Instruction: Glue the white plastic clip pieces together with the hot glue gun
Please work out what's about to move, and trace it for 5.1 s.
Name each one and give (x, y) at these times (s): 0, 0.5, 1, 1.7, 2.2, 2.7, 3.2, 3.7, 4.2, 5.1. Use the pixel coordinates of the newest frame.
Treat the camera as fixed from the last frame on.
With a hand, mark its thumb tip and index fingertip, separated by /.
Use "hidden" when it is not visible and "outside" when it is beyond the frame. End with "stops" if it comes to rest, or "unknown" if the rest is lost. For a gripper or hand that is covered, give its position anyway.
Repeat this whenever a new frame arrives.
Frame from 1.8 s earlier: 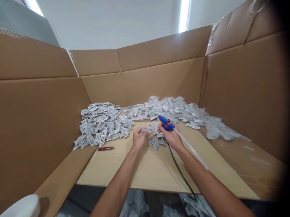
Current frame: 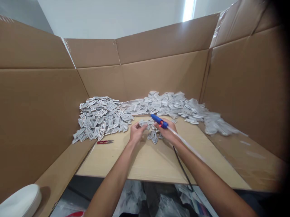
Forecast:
blue hot glue gun: (159, 121) (157, 124) (155, 125) (153, 128) (159, 122) (156, 123) (156, 123) (153, 127) (161, 120) (158, 123)
right hand: (154, 123)/(157, 125) (154, 124)/(155, 132) (152, 126)/(156, 135) (149, 130)/(151, 134) (154, 123)/(158, 129) (152, 123)/(152, 130) (151, 123)/(153, 131) (149, 129)/(152, 133) (156, 123)/(160, 126) (153, 124)/(158, 127)

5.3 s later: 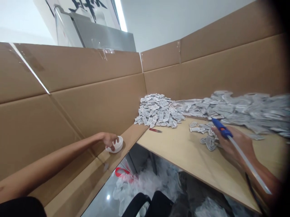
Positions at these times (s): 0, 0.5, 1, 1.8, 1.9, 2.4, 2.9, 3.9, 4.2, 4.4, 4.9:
blue hot glue gun: (222, 128) (222, 128) (221, 129) (222, 130) (220, 129) (212, 137) (210, 129) (210, 131) (216, 129) stops
bunch of thin white pads: hidden hidden (114, 139) (153, 138) (155, 138) (193, 138) (191, 139) stops
left hand: (113, 151)/(117, 145) (116, 147)/(119, 145) (117, 140)/(115, 139) (187, 137)/(190, 138) (190, 139)/(193, 139) (192, 139)/(192, 133) (201, 126)/(201, 130) (198, 130)/(196, 129) (203, 134)/(201, 136) (204, 135)/(203, 137) (204, 138)/(204, 134)
right hand: (212, 128)/(220, 134) (211, 128)/(220, 134) (212, 129)/(220, 135) (214, 128)/(218, 136) (213, 128)/(217, 136) (212, 144)/(215, 144) (202, 132)/(203, 131) (203, 137)/(205, 136) (209, 131)/(209, 131) (209, 132)/(209, 132) (210, 132)/(213, 134)

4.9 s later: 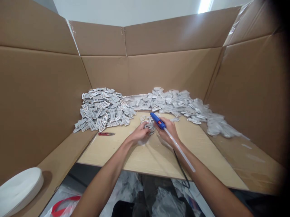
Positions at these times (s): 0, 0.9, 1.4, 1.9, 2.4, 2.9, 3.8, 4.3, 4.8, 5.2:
white slotted plastic clip: (149, 126) (150, 126) (150, 125) (150, 124) (142, 119) (143, 120) (143, 121) (144, 122) stops
left hand: (152, 131)/(151, 127) (155, 130)/(152, 126) (156, 126)/(154, 124) (155, 128)/(153, 124) (148, 123)/(144, 119) (148, 124)/(145, 120) (145, 121)/(141, 122) stops
right hand: (155, 124)/(157, 125) (155, 124)/(156, 125) (154, 126)/(153, 125) (153, 123)/(156, 125) (152, 125)/(154, 130) (151, 125)/(154, 131) (155, 120)/(160, 127) (153, 123)/(156, 131) stops

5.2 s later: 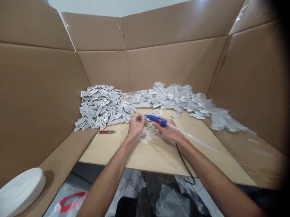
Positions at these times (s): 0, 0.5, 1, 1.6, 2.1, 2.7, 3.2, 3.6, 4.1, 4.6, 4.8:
blue hot glue gun: (157, 120) (164, 114) (163, 116) (161, 116) (166, 113) (166, 114) (163, 116) (163, 116) (166, 116) stops
white slotted plastic clip: (146, 120) (151, 122) (153, 122) (152, 122) (154, 123) (154, 122) (152, 124) (153, 123) stops
left hand: (147, 117)/(143, 120) (153, 119)/(147, 121) (156, 121)/(154, 120) (158, 122)/(155, 123) (160, 126)/(156, 124) (157, 121)/(154, 121) (151, 119)/(152, 125) (150, 118)/(148, 124) (145, 114)/(140, 121) unknown
right hand: (153, 122)/(158, 128) (157, 117)/(160, 120) (156, 119)/(157, 119) (154, 121)/(157, 121) (158, 116)/(160, 117) (157, 118)/(160, 121) (155, 122)/(157, 121) (157, 122)/(159, 120) (156, 121)/(160, 124) stops

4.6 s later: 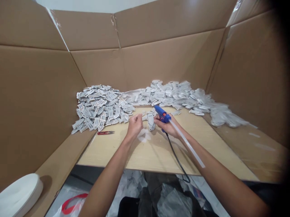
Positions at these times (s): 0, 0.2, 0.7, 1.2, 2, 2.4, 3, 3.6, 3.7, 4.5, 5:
blue hot glue gun: (162, 114) (163, 114) (159, 115) (162, 115) (166, 111) (168, 113) (152, 124) (154, 115) (150, 117) (156, 116) (164, 111)
white slotted plastic clip: (151, 121) (151, 120) (151, 123) (151, 121) (147, 118) (111, 93) hidden hidden hidden hidden hidden
right hand: (153, 120)/(157, 122) (154, 119)/(157, 121) (154, 121)/(156, 120) (154, 120)/(157, 120) (157, 114)/(161, 117) (158, 115)/(162, 117) (154, 128)/(151, 124) (149, 121)/(151, 118) (147, 124)/(147, 120) (153, 122)/(154, 121) (155, 114)/(158, 116)

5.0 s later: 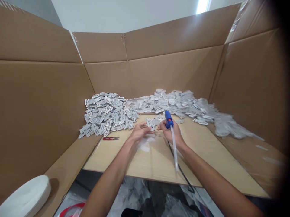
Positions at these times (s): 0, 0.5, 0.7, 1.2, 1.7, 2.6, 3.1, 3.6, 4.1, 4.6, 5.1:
blue hot glue gun: (169, 119) (165, 121) (165, 120) (165, 121) (161, 124) (160, 125) (162, 122) (162, 124) (161, 124) (153, 129) (161, 122)
white slotted plastic clip: (148, 125) (151, 125) (152, 125) (154, 124) (147, 122) (147, 123) (148, 125) (149, 127) (148, 128) (147, 128) (106, 89)
right hand: (160, 123)/(162, 124) (160, 125)/(162, 125) (160, 125)/(162, 125) (159, 126)/(163, 126) (157, 125)/(159, 133) (156, 127)/(157, 131) (158, 124)/(162, 129) (158, 124)/(160, 134) (156, 125)/(158, 131) (155, 130)/(156, 131) (157, 124)/(161, 127)

